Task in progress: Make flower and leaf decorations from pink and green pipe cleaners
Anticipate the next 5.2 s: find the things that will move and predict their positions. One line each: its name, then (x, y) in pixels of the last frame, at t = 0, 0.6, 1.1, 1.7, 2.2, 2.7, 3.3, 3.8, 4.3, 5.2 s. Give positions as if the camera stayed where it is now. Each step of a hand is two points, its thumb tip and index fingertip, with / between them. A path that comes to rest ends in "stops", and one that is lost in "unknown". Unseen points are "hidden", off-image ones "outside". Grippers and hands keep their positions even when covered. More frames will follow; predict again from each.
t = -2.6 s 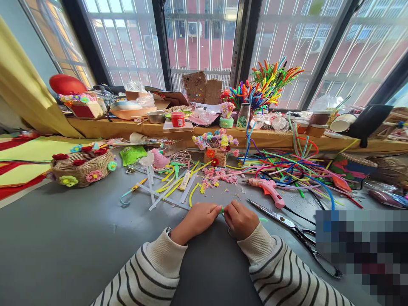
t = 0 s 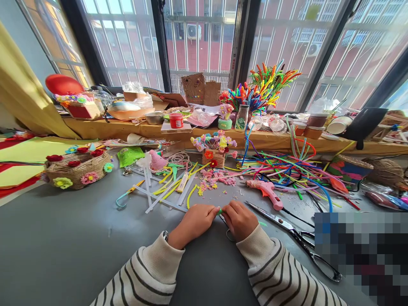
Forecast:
light green pipe cleaner bunch: (221, 212) (213, 202) (215, 196) (208, 215) (217, 199) (207, 204) (206, 200) (205, 199) (204, 200) (199, 195)
large black-handled scissors: (294, 230) (294, 230) (294, 230) (294, 230) (294, 230) (294, 230) (294, 230) (294, 231) (291, 237) (277, 239)
left hand: (218, 208)/(214, 221) (217, 201)/(213, 199) (221, 203)/(223, 200) (218, 202)/(220, 208) (223, 207)/(226, 201) (219, 204)/(220, 203) (216, 200)/(215, 200) (216, 197)/(213, 198) (216, 197)/(213, 199) (210, 192)/(209, 191)
right hand: (223, 210)/(223, 213) (229, 205)/(227, 204) (229, 207)/(226, 210) (223, 206)/(218, 219) (229, 203)/(229, 206) (227, 203)/(227, 201) (247, 208)/(244, 204) (320, 262)/(306, 244) (315, 274)/(304, 256) (289, 266)/(288, 266)

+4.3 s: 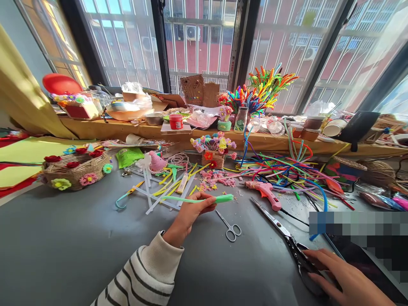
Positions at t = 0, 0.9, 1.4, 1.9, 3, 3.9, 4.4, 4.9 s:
light green pipe cleaner bunch: (205, 201) (199, 196) (195, 195) (195, 196) (194, 197) (197, 200) stops
large black-handled scissors: (289, 237) (276, 238) (259, 240) (237, 242) (229, 232) (230, 226) (230, 226) (231, 230)
left hand: (216, 198)/(214, 200) (210, 193)/(209, 192) (205, 189)/(200, 190) (208, 190)/(201, 192) (211, 190)/(212, 200) (215, 194)/(212, 208) (215, 195)/(213, 208) (213, 192)/(209, 207)
right hand: (313, 272)/(301, 255) (288, 264)/(286, 265) unknown

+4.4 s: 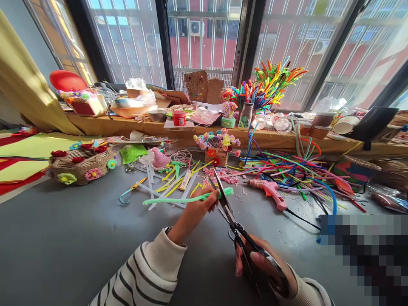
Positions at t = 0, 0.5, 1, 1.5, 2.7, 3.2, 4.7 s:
light green pipe cleaner bunch: (199, 198) (196, 198) (197, 198) (197, 199) (197, 202) (197, 202) (198, 206)
right hand: (253, 256)/(243, 260) (251, 257)/(243, 263) (254, 259)/(244, 262) (249, 265)/(245, 266) (250, 268)/(245, 267) (250, 272)/(244, 267) (248, 275)/(247, 270)

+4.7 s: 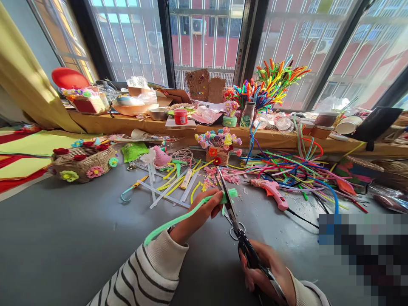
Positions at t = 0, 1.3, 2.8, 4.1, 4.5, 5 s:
light green pipe cleaner bunch: (199, 205) (198, 200) (193, 207) (221, 212) (218, 210) (220, 209)
large black-handled scissors: (238, 231) (238, 233) (242, 231) (272, 221) stops
short green pipe cleaner pieces: hidden hidden (223, 219) (224, 220) (223, 209) (222, 206)
left hand: (222, 193)/(218, 211) (219, 191)/(217, 209) (222, 192)/(217, 204) (222, 211)/(217, 192) (214, 210)/(215, 195) (216, 210)/(215, 194)
right hand: (249, 274)/(248, 269) (248, 272)/(248, 268) (241, 256)/(249, 263) (223, 230)/(226, 224) (233, 220)/(230, 220) (232, 216)/(228, 214)

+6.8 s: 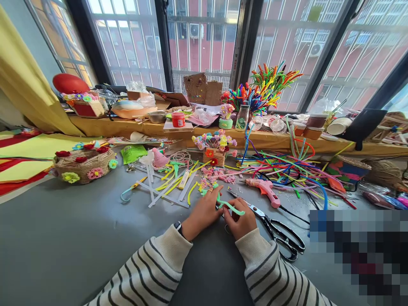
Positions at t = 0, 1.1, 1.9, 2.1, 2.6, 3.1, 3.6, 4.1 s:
light green pipe cleaner bunch: (228, 205) (232, 220) (223, 223) (220, 226) (218, 220) (214, 208) (216, 222) (216, 219)
short green pipe cleaner pieces: (203, 192) (198, 180) stops
left hand: (223, 209)/(224, 188) (216, 212)/(234, 190) (224, 201)/(219, 208) (227, 206)/(223, 214) (225, 204)/(222, 202) (217, 191)/(212, 194) (226, 205)/(224, 209) (225, 202)/(223, 201)
right hand: (226, 209)/(225, 209) (234, 199)/(225, 203) (229, 204)/(227, 207) (228, 203)/(228, 204) (236, 200)/(236, 204) (226, 206)/(227, 211) (221, 211)/(220, 217) (224, 208)/(226, 217)

